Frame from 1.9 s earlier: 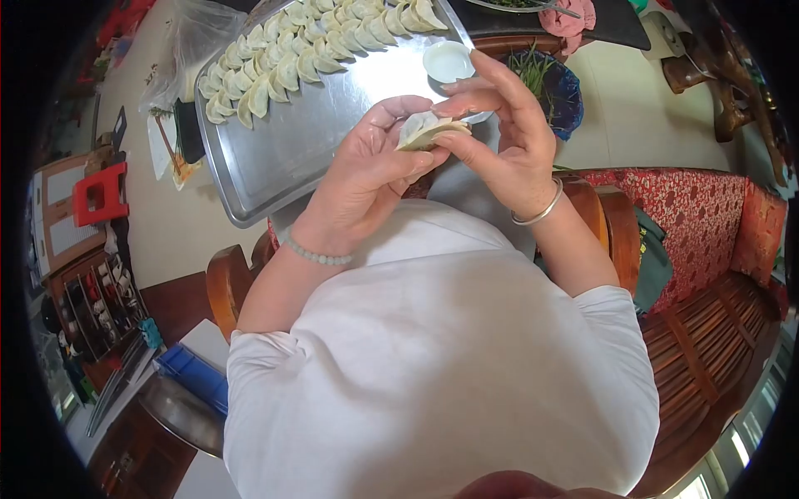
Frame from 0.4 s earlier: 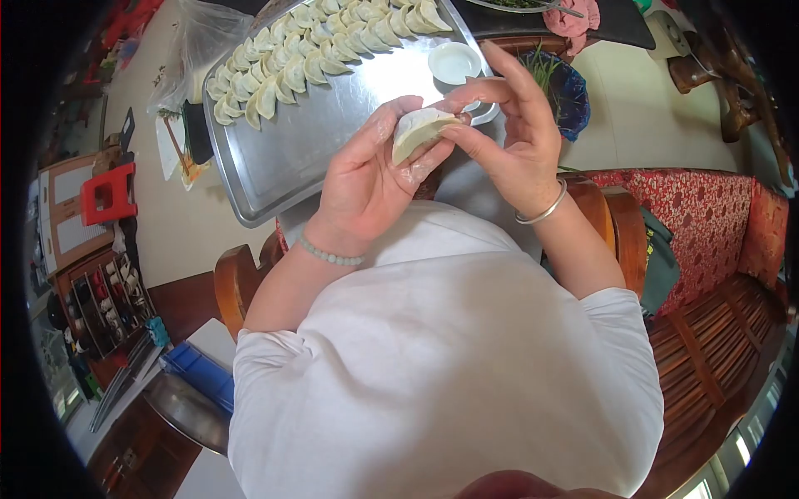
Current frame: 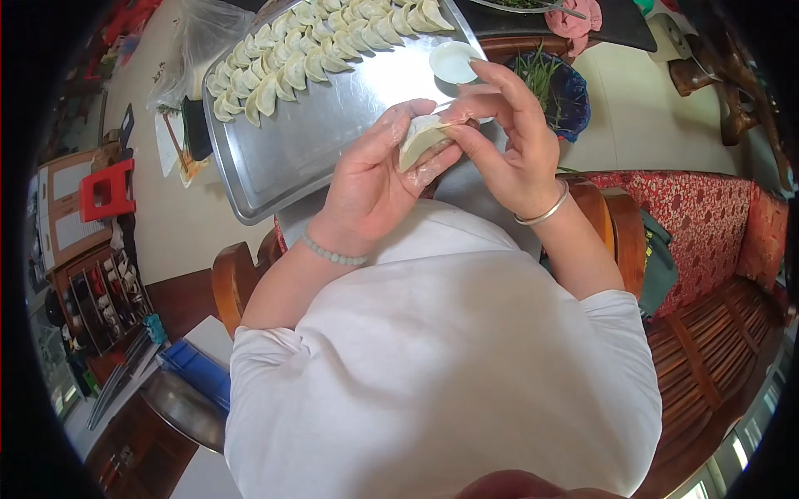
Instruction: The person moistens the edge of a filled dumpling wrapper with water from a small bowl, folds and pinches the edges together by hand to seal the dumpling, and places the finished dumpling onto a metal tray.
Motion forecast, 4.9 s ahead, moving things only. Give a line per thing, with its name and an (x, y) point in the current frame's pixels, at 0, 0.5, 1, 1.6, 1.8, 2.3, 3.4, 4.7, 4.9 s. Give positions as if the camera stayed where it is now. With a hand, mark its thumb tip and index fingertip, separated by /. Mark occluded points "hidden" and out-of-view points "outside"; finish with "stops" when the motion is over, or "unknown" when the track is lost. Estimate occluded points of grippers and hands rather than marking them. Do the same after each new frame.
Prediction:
filled dumpling: (422, 137) (423, 138) (426, 142) (431, 167) (430, 166) (438, 153) (448, 131) (435, 139) (437, 142)
left hand: (393, 112)/(429, 105) (399, 110)/(441, 101) (400, 110)/(444, 104) (385, 94)/(463, 115) (382, 94)/(462, 113) (390, 89)/(466, 108) (431, 138)/(399, 146) (386, 93)/(455, 126) (385, 95)/(450, 124)
right hand: (451, 130)/(467, 64) (448, 131)/(461, 64) (449, 138)/(448, 76) (437, 166)/(416, 91) (438, 168)/(416, 94) (436, 172)/(432, 67) (435, 153)/(441, 69) (437, 161)/(415, 120) (438, 161)/(414, 129)

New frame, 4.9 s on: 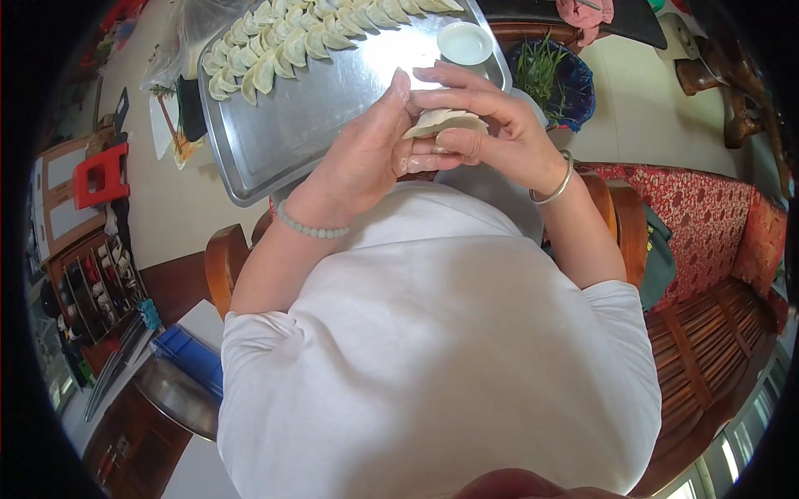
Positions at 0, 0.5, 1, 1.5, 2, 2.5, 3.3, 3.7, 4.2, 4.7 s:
filled dumpling: (446, 122) (444, 125) (445, 128) (443, 140) (439, 117) (435, 128) (440, 111) (441, 114) (435, 122) (437, 125)
left hand: (394, 70)/(460, 104) (399, 72)/(457, 105) (403, 73)/(461, 107) (401, 73)/(461, 107) (409, 92)/(451, 89) (414, 98)/(455, 92) (407, 91)/(456, 79) (411, 92)/(461, 83) (407, 97)/(458, 91) (414, 99)/(465, 96)
right hand: (446, 142)/(422, 108) (445, 131)/(425, 110) (448, 129)/(431, 119) (444, 142)/(423, 132) (448, 126)/(436, 94) (452, 126)/(436, 108) (468, 110)/(465, 90) (468, 105)/(471, 94) (460, 117)/(458, 101) (465, 118)/(464, 105)

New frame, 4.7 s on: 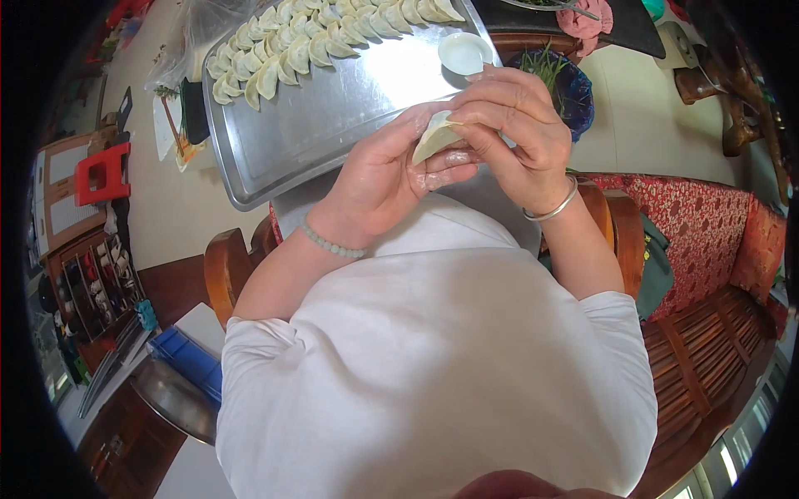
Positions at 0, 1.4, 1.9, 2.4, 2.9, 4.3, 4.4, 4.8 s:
filled dumpling: (436, 135) (455, 119) (447, 131) (435, 122) (421, 113) (422, 121) (419, 126) (416, 128)
left hand: (414, 108)/(464, 106) (460, 141)/(474, 95) (455, 146)/(462, 103) (451, 155)/(458, 135) (427, 122)/(435, 89) (427, 138)/(433, 106) (428, 145)/(435, 113) (422, 147)/(422, 109)
right hand: (463, 127)/(462, 115) (467, 116)/(467, 104) (457, 130)/(453, 113) (446, 142)/(442, 126) (499, 92)/(480, 81) (454, 140)/(465, 123) (449, 142)/(457, 129) (447, 143)/(453, 138)

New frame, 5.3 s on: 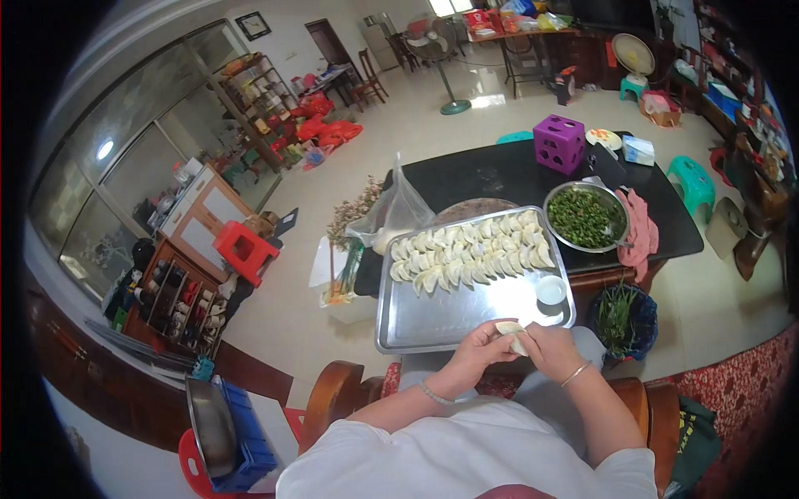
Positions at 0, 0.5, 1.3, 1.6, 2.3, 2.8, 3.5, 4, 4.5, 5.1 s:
filled dumpling: (513, 334) (523, 326) (527, 344) (527, 346) (526, 357) (514, 327) (514, 329) stops
left hand: (509, 339)/(517, 325) (518, 327)/(523, 320) (524, 337)/(531, 330) (523, 340)/(531, 336) (526, 352)/(531, 349) (514, 331)/(513, 318) (514, 334)/(514, 321) (511, 332)/(511, 319) (510, 340)/(513, 325) (510, 340)/(511, 324)

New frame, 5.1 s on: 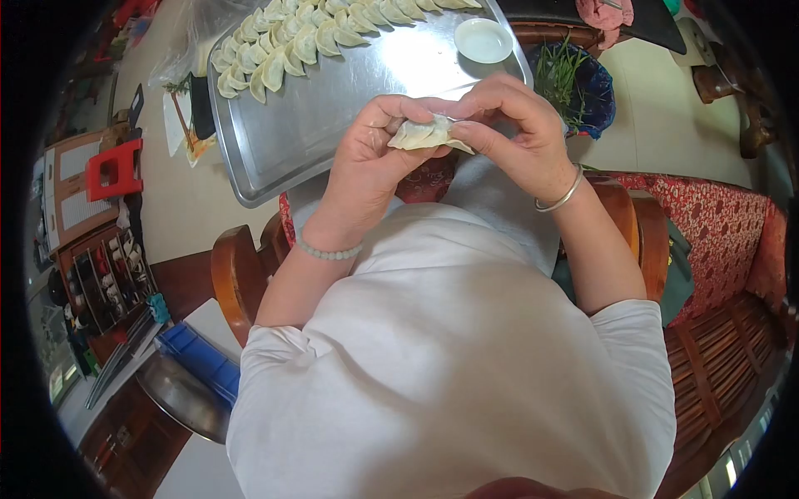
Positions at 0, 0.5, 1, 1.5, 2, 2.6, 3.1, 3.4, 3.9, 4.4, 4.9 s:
filled dumpling: (428, 135) (422, 126) (420, 120) (414, 118) (407, 121) (412, 136) (406, 128) (397, 120) (390, 112) (394, 109) (430, 131)
left hand: (431, 147)/(425, 116) (423, 136)/(419, 107) (421, 123)/(418, 99) (413, 119)/(410, 97) (407, 121)/(410, 98) (414, 134)/(413, 111) (407, 132)/(402, 107) (394, 127)/(382, 101) (396, 122)/(381, 97) (396, 118)/(384, 92) (435, 135)/(427, 90)
right hand: (456, 132)/(456, 114) (453, 144)/(452, 109) (492, 72)/(497, 46) (483, 79)/(488, 55) (472, 108)/(450, 91) (471, 126)/(429, 116) (470, 126)/(428, 120) (490, 119)/(449, 124) (483, 136)/(431, 110) (456, 139)/(443, 98) (436, 166)/(446, 65)

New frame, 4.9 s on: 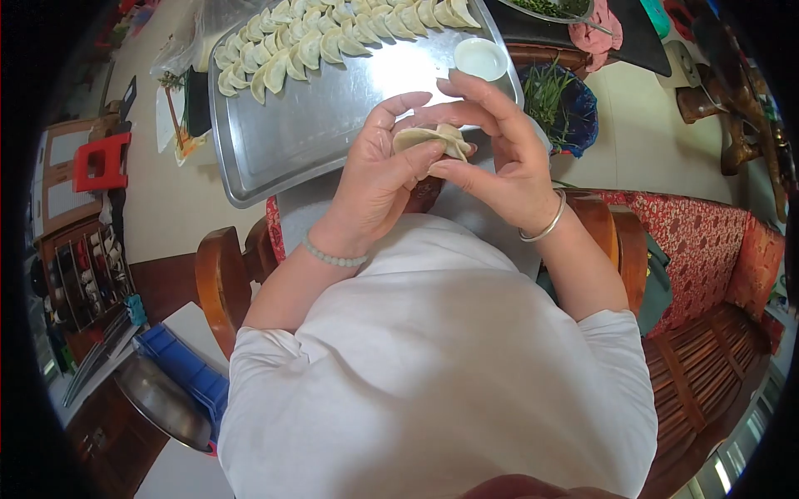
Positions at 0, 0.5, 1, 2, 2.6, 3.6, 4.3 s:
filled dumpling: (433, 140) (426, 134) (429, 142) (427, 129) (422, 135) (435, 169) (213, 97)
left hand: (437, 144)/(431, 102) (428, 144)/(430, 100) (437, 158)/(445, 106) (416, 149)/(421, 96) (426, 156)/(427, 104) (434, 182)/(444, 111) (232, 86)/(227, 89)
right hand: (436, 172)/(453, 80) (448, 151)/(459, 95) (458, 144)/(463, 109) (459, 138)/(483, 74) (460, 135)/(471, 86) (440, 167)/(421, 116) (482, 102)/(480, 70)

